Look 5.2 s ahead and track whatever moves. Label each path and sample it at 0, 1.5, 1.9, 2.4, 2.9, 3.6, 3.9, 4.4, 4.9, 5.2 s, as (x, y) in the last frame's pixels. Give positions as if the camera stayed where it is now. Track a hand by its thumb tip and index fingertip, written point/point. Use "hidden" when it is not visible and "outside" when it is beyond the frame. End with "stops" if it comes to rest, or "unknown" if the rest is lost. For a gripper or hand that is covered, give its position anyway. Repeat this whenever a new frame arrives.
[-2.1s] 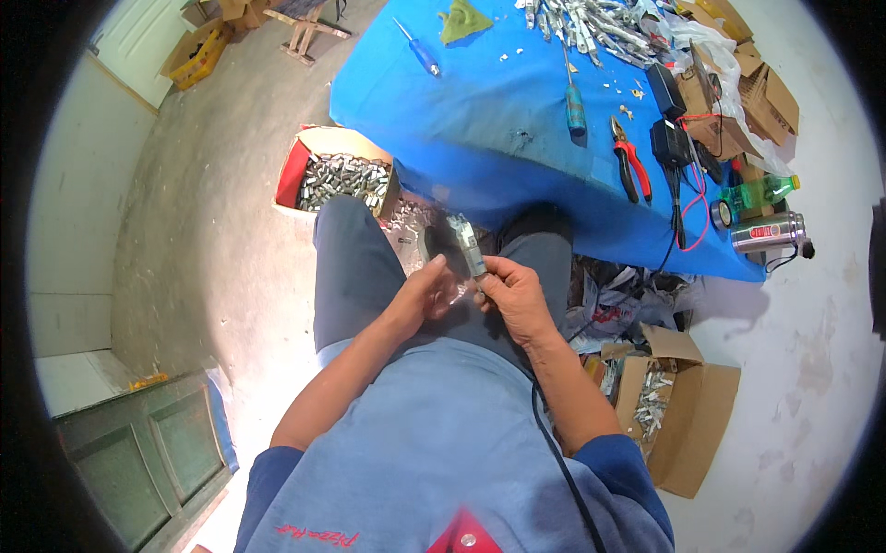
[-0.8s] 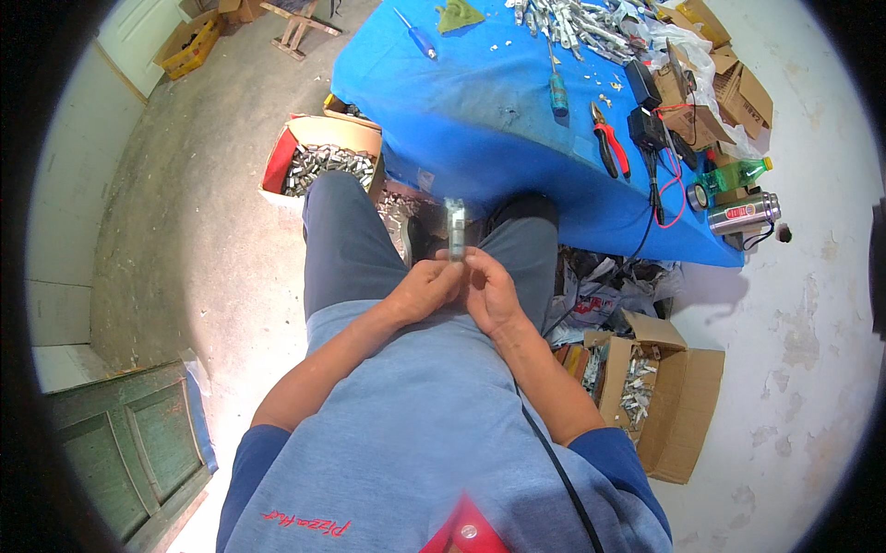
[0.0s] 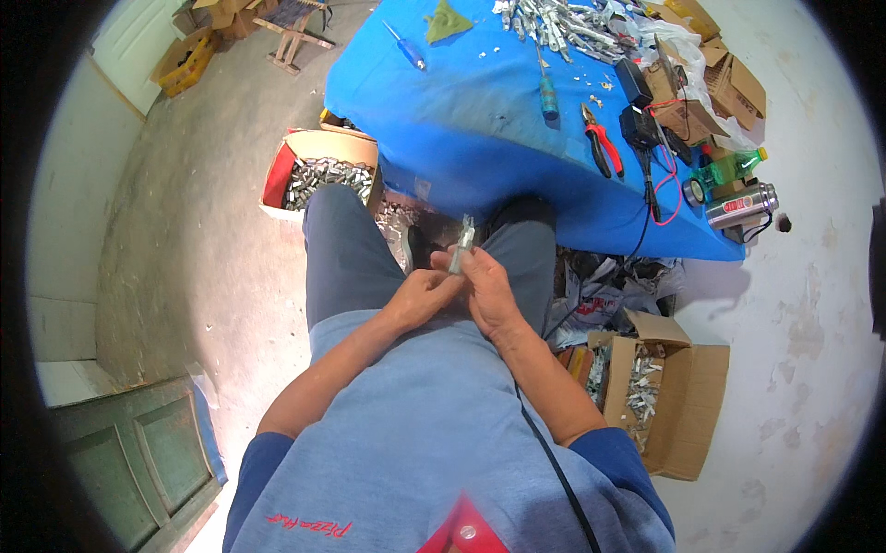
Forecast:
silver metal strip assembly: (462, 245) (449, 125) (468, 123) (466, 127) (468, 133) stops
long teal-handled screwdriver: (544, 76) (544, 76) (548, 82) (566, 157) (556, 158) (562, 141) (565, 133) (561, 155) (556, 152) (552, 158)
left hand: (461, 276)/(451, 301) (450, 146)/(436, 173) (467, 144)/(445, 169) (461, 144)/(439, 167) (455, 150)/(436, 166) (455, 149)/(437, 163) (456, 151)/(437, 166) (445, 145)/(428, 159) stops
right hand: (462, 253)/(450, 249) (582, 132)/(600, 125) (550, 117)/(559, 114) (578, 201)/(580, 174) (577, 201)/(572, 177) (585, 186)/(576, 155) (590, 175)/(577, 145) (582, 185)/(570, 168) (576, 187)/(565, 164) (570, 196)/(563, 169)

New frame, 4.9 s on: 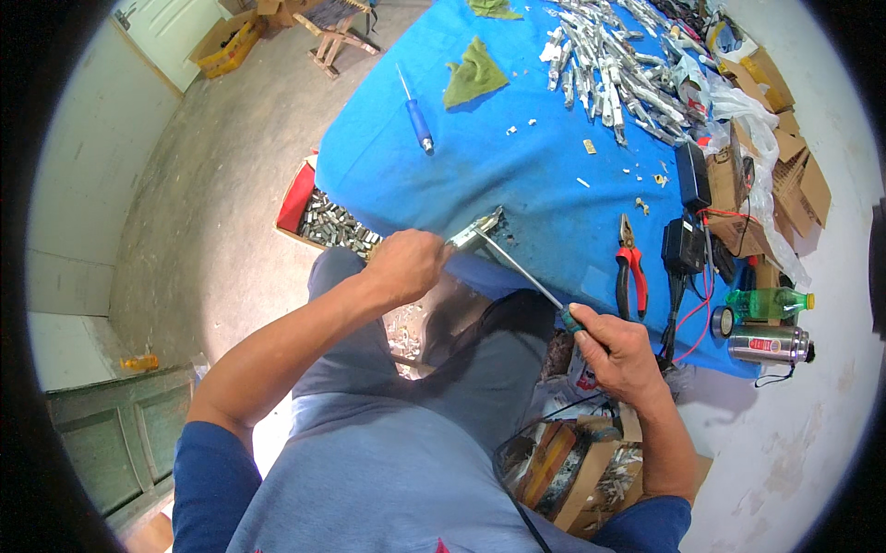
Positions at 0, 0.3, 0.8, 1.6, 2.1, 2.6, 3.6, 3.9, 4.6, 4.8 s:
long teal-handled screwdriver: (562, 308) (557, 313) (566, 299) (561, 301) (552, 306) (527, 320) (525, 321) (524, 309) (521, 278) (511, 247)
left hand: (450, 250)/(429, 261) (449, 252)/(429, 263) (453, 252)/(431, 264) (449, 251)/(428, 262) (441, 243)/(420, 255) (464, 264)/(437, 268) (499, 257)/(490, 297) (491, 248)/(490, 302) (458, 237)/(460, 281) (465, 244)/(460, 282)
right hand: (579, 340)/(576, 309) (570, 345)/(571, 315) (582, 335)/(577, 301) (579, 331)/(572, 300) (567, 328)/(557, 305) (529, 347)/(537, 321) (529, 347)/(525, 332) (524, 337)/(524, 323) (498, 300)/(511, 298) (478, 274)/(493, 272)

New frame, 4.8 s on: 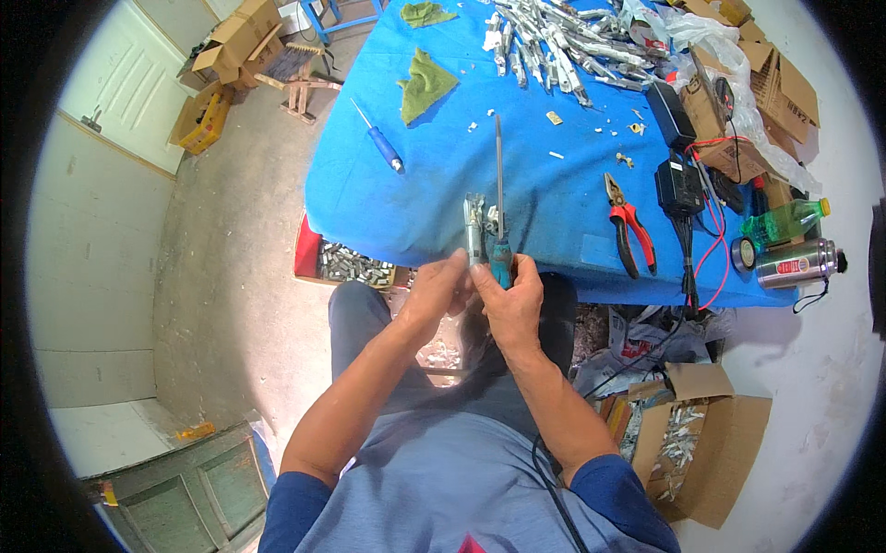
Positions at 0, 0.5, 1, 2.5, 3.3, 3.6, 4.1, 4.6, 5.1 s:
silver metal strip assembly: (475, 232) (475, 250) (490, 250) (466, 327) (457, 231) (463, 234) stops
long teal-handled screwdriver: (501, 238) (507, 233) (508, 200) (735, 457) (539, 336) (540, 329) (539, 324) (540, 319) (532, 328)
left hand: (457, 247)/(463, 283) (422, 227)/(435, 273) (470, 253)/(465, 289) (439, 330)/(442, 352) (441, 241)/(442, 266) (447, 245)/(445, 265) (450, 248)/(446, 264) stops
right hand: (478, 271)/(494, 266) (518, 271)/(511, 250) (530, 229)/(522, 211) (718, 453)/(722, 458) (556, 379)/(562, 339) (559, 366)/(564, 333) (561, 356)/(558, 327) (561, 351)/(558, 322) (541, 367)/(536, 331)

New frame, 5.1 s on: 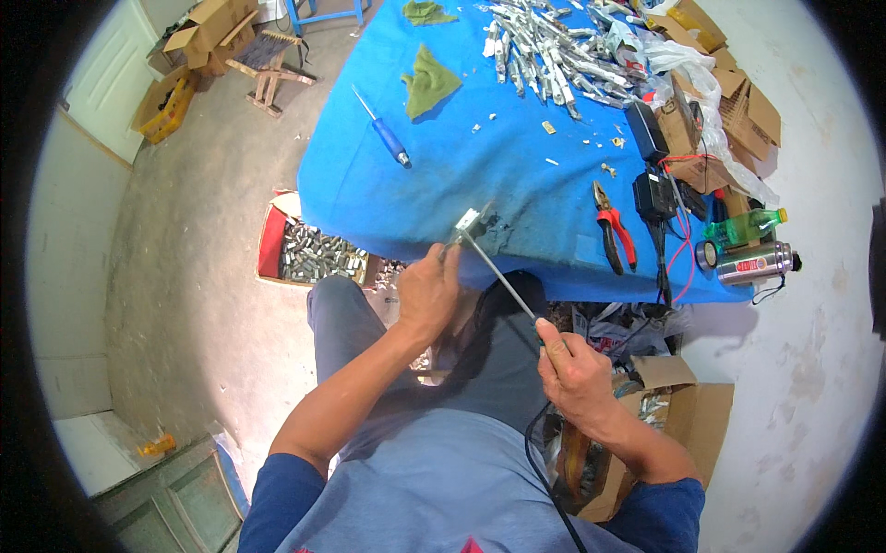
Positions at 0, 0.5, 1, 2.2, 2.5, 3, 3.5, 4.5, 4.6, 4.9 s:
long teal-handled screwdriver: (536, 319) (545, 304) (543, 315) (544, 315) (540, 316) (540, 310) (555, 294) (556, 296) (553, 300) (552, 303)
left hand: (455, 249)/(446, 259) (462, 243)/(444, 265) (463, 245)/(444, 266) (469, 247)/(451, 265) (470, 247)/(453, 267) (466, 236)/(451, 257) (473, 240)/(452, 261) (468, 243)/(446, 264) stops
right hand: (544, 356)/(542, 322) (565, 329)/(559, 303) (562, 343)/(556, 315) (555, 341)/(554, 309) (550, 351)/(546, 316) (555, 334)/(548, 307) (573, 317)/(563, 290) (573, 319)/(562, 294) (571, 321)/(561, 296) (571, 325)/(561, 301)

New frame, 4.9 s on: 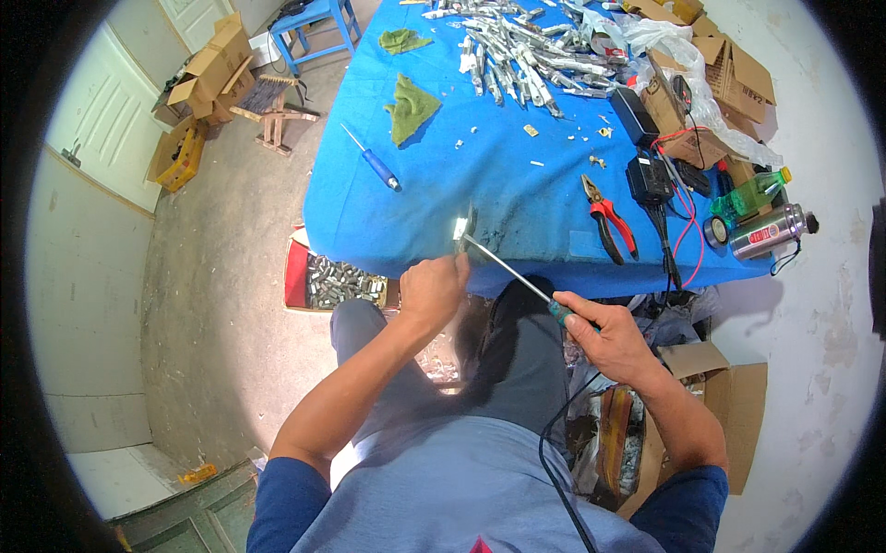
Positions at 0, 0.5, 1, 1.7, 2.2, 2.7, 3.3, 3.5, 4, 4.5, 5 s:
long teal-handled screwdriver: (550, 301) (547, 299) (545, 293) (536, 290) (541, 285) (538, 288) (542, 285) (541, 297) (539, 292) stops
right hand: (570, 321)/(559, 299) (568, 318)/(556, 297) (564, 312)/(551, 289) (550, 311)/(542, 284) (564, 303)/(547, 282) (558, 318)/(550, 290) (560, 299)/(546, 282) (561, 310)/(546, 293) (559, 307)/(546, 287) (558, 307)/(544, 285) (551, 315)/(544, 287)

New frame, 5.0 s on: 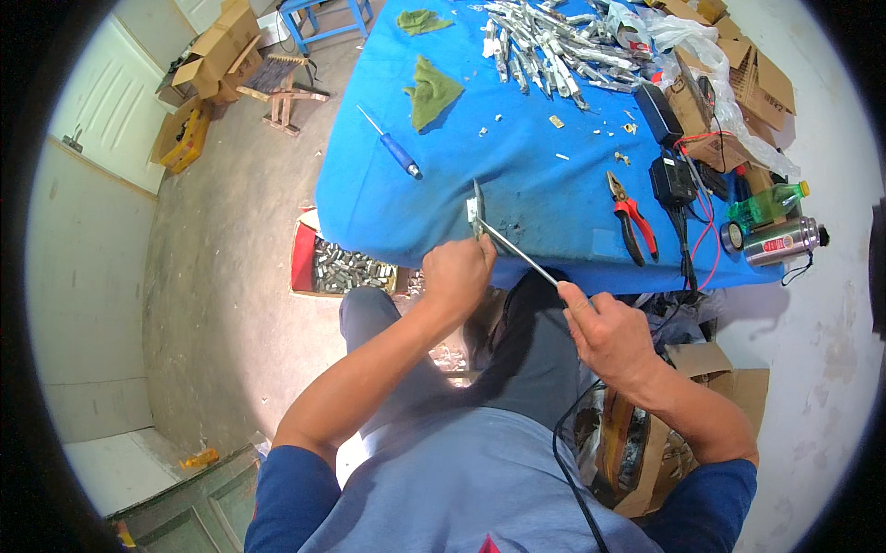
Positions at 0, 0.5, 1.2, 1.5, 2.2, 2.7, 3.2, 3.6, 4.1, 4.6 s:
long teal-handled screwdriver: (558, 285) (553, 287) (557, 286) (559, 282) (561, 278) (561, 279) (552, 290) (550, 295) (531, 303) (541, 303)
left hand: (489, 237)/(471, 262) (481, 234)/(465, 258) (483, 238)/(464, 261) (483, 237)/(467, 259) (489, 235)/(473, 262) (480, 234)/(463, 261) (472, 243)/(454, 267) (472, 244)/(457, 270) (463, 242)/(447, 267) (470, 245)/(453, 270)
right hand: (572, 314)/(567, 285) (573, 304)/(559, 284) (578, 310)/(564, 280) (581, 303)/(565, 277) (574, 306)/(569, 277) (577, 293)/(563, 275) (570, 318)/(561, 287) (562, 311)/(555, 284) (548, 320)/(535, 301) (560, 336)/(552, 296)

